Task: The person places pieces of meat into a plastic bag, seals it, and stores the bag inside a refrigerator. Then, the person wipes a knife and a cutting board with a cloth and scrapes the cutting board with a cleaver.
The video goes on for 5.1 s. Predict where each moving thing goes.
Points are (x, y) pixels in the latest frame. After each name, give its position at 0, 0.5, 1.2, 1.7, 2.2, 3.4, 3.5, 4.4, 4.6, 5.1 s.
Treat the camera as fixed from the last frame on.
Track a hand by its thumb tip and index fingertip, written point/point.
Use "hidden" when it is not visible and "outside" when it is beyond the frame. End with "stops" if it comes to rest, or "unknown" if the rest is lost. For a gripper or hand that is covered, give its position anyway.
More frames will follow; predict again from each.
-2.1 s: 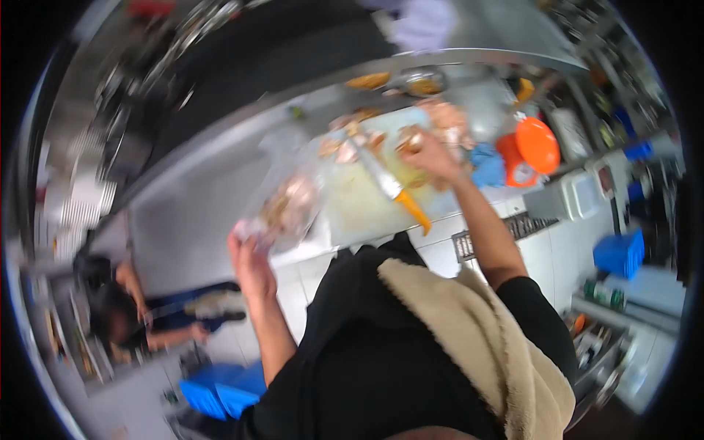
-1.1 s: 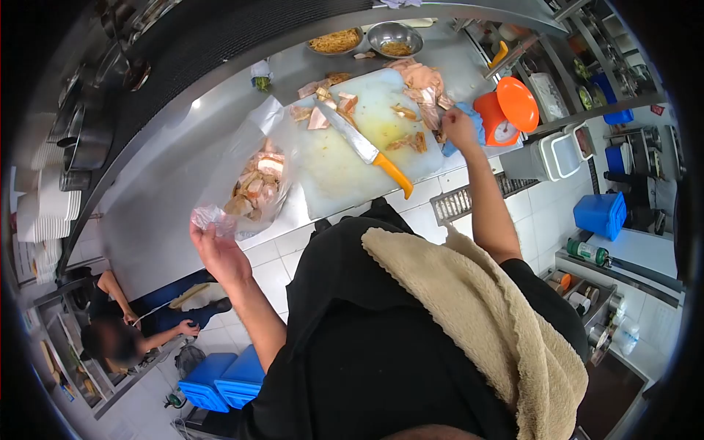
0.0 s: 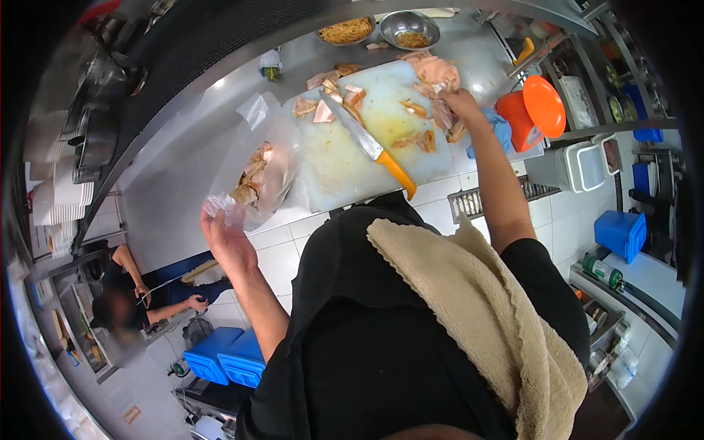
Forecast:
clear plastic bag: (255, 167) (252, 169) (251, 167) (250, 166) (254, 162) (245, 162) (240, 164) (247, 169) (244, 172) (230, 184)
browned meat chunk: (455, 131) (455, 131) (455, 131) (455, 131) hidden (240, 194) (230, 189) hidden hidden hidden
large pinkish meat piece: (433, 91) (417, 86) (340, 80) hidden hidden hidden hidden hidden hidden hidden
bunch of browned meat scraps: (419, 141) (419, 141) (419, 141) (419, 141) (419, 141) (419, 141) (419, 141) (419, 99) (429, 92) (268, 136)
left hand: (217, 213)/(210, 199) (215, 211)/(207, 197) (210, 208)/(203, 191) (201, 216)/(195, 197) (203, 206)/(199, 187) (196, 227)/(193, 201) (184, 235)/(181, 206) (196, 211)/(195, 189) (195, 215)/(194, 192) (194, 223)/(191, 201)
right hand: (439, 93)/(445, 96) (408, 89)/(420, 82) (357, 92)/(350, 90) (286, 142)/(280, 130) (452, 134)/(428, 104) (233, 181)/(233, 170) (232, 180)/(230, 168) (407, 101)/(420, 88) (420, 92)/(429, 88) (254, 149)/(255, 145)

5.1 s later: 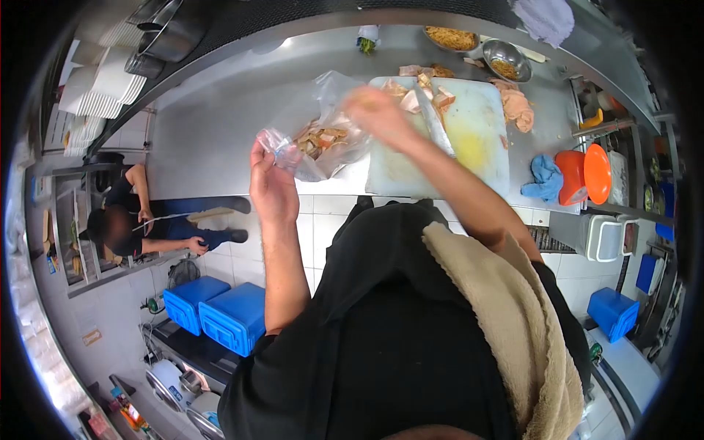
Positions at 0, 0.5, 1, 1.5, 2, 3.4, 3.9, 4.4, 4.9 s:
clear plastic bag: (321, 132) (315, 136) (332, 128) (312, 134) (321, 136) (346, 131) (341, 133) stops
pile of pale pink meat skin: (517, 108) (517, 108) (517, 108) (517, 108) (517, 108) (546, 129) (541, 125) stops
pink meat chunk with brown skin: (443, 100) (443, 100) (444, 99) (394, 97) hidden hidden hidden hidden hidden
thin brown bone strip: hidden hidden hidden hidden hidden (506, 112) (505, 108) (511, 112) (424, 85)
left hand: (266, 157)/(267, 134) (242, 175)/(246, 149) (268, 141)/(272, 120) (252, 165)/(251, 142) (256, 163)/(254, 147) (280, 155)/(277, 139) (278, 158)/(274, 140) (276, 155)/(273, 136) (276, 153)/(273, 134)
right hand: (352, 109)/(351, 105) (407, 131)/(409, 122) (447, 108)/(453, 90) (390, 110)/(393, 96) (472, 136)/(480, 130) (524, 106)/(524, 102) (501, 114)/(503, 113) (503, 115)/(508, 114) (414, 95)/(415, 87)

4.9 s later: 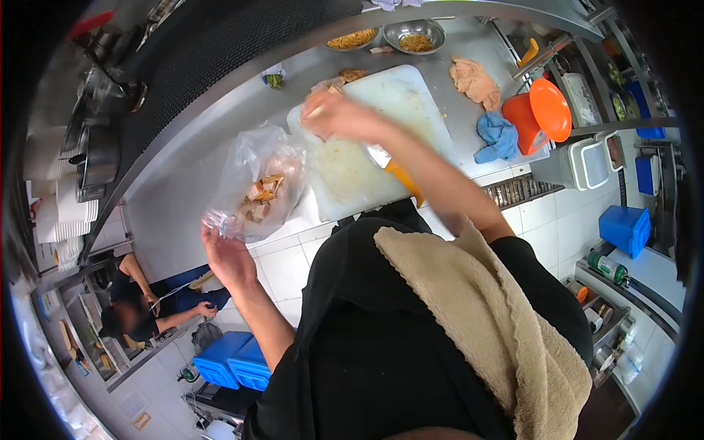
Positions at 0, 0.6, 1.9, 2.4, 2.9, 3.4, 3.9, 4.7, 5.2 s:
clear plastic bag: (261, 187) (252, 195) (246, 194) (241, 197) (237, 201) (231, 205) (234, 206) (234, 210) (236, 212)
triangular pale meat piece: (329, 119) (329, 119) (329, 119) (329, 119) (329, 119) (329, 119) (329, 119) (298, 147) hidden
bunch of pink and brown meat slices: (341, 79) (341, 79) (341, 79) (341, 79) (316, 84) (278, 84) hidden hidden hidden
left hand: (213, 232)/(208, 214) (211, 255)/(204, 240) (208, 244)/(201, 227) (213, 256)/(207, 240) (215, 255)/(206, 240) (216, 257)/(209, 240) (204, 257)/(201, 237) (208, 259)/(204, 240) (203, 268)/(200, 245)
right hand: (309, 126)/(310, 116) (373, 75)/(383, 75) (389, 71)/(391, 67) (351, 64)/(355, 60) (299, 100)/(310, 75) (263, 101)/(271, 88) (273, 161)/(272, 142) (287, 165)/(293, 153) (287, 160)/(289, 148)

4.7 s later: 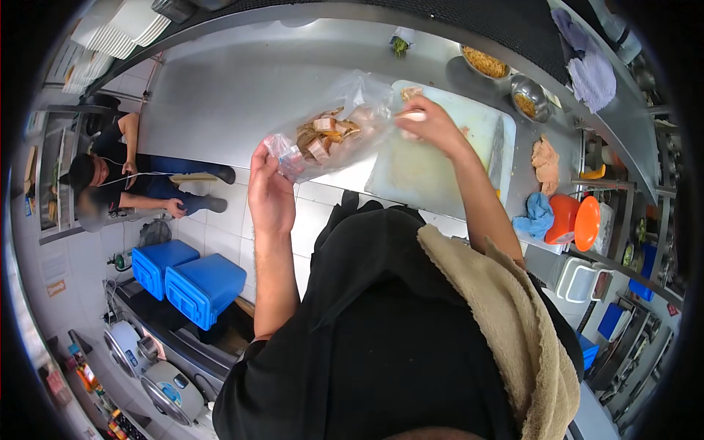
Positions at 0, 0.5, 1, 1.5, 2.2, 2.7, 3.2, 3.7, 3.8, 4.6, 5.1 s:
clear plastic bag: (332, 130) (328, 133) (331, 127) (319, 129) (308, 123) (314, 121) (320, 122) (313, 132) (314, 130) (497, 389) (573, 393)
small pink meat scrap: (410, 93) (410, 93) (410, 93) (411, 114) (412, 117) hidden hidden hidden hidden hidden hidden
left hand: (270, 160)/(272, 138) (253, 165)/(260, 140) (261, 152)/(266, 129) (254, 156)/(259, 133) (252, 134)/(265, 113) (252, 131)/(264, 110) (259, 135)/(267, 124) (278, 157)/(284, 160) (269, 150)/(274, 152) (554, 369)/(567, 355) (557, 422)/(561, 424)
right hand: (394, 126)/(402, 120) (390, 121)/(396, 112) (428, 115)/(440, 110) (412, 125)/(411, 107) (390, 122)/(395, 116) (459, 126)/(468, 121) (419, 123)/(418, 117) (372, 109)/(371, 100) (386, 109)/(387, 103) (554, 407)/(565, 391) (582, 374)/(592, 371)

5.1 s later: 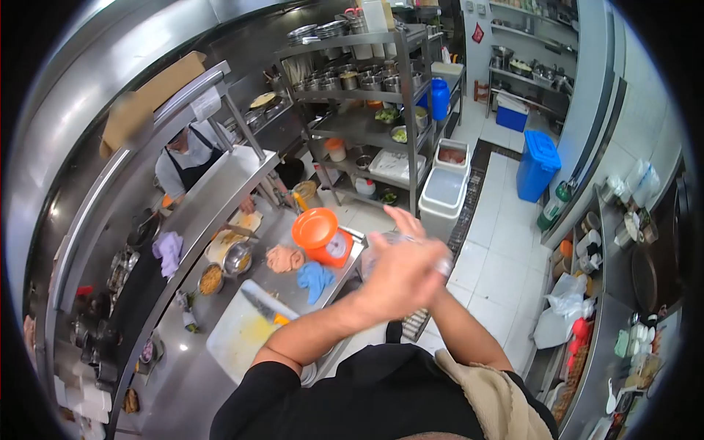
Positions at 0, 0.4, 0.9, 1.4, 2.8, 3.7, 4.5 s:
clear plastic bag: (385, 255) (449, 219) (488, 177) (460, 138) (473, 167) (315, 177) (317, 206)
empty steel bowl: hidden hidden hidden hidden (356, 165) (317, 211) (317, 211)
left hand: (429, 268)/(433, 257) (440, 184)/(446, 168) (357, 66)/(353, 63) (303, 31)/(298, 27) (371, 176)/(368, 170) (350, 194)/(287, 190) (303, 207)/(288, 205)
right hand: (376, 242)/(388, 216) (465, 172)/(462, 192) (505, 147)/(500, 160) (479, 116)/(476, 128) (473, 134)/(472, 146) (286, 114)/(295, 131) (292, 175)/(292, 192)

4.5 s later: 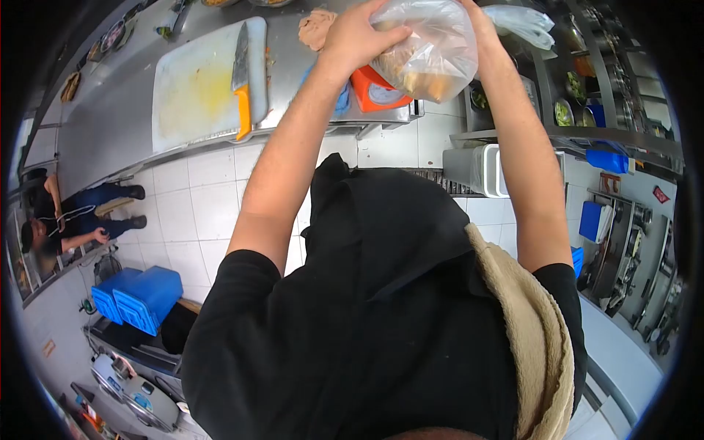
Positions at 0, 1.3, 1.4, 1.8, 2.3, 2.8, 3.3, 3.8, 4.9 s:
clear plastic bag: (427, 49) (422, 51) (422, 46) (420, 22) outside (265, 88) (188, 117) (200, 121) (330, 157)
empty steel bowl: (418, 53) (418, 53) (418, 53) (418, 53) (418, 53) (418, 53) (418, 53) (480, 14) hidden
left hand: (409, 30)/(397, 3) (393, 40)/(384, 13) (384, 40)/(385, 18) (353, 16)/outside (376, 37)/outside (273, 13)/outside (119, 93)/(116, 90) (106, 116)/(116, 106) (225, 143)/(196, 154)

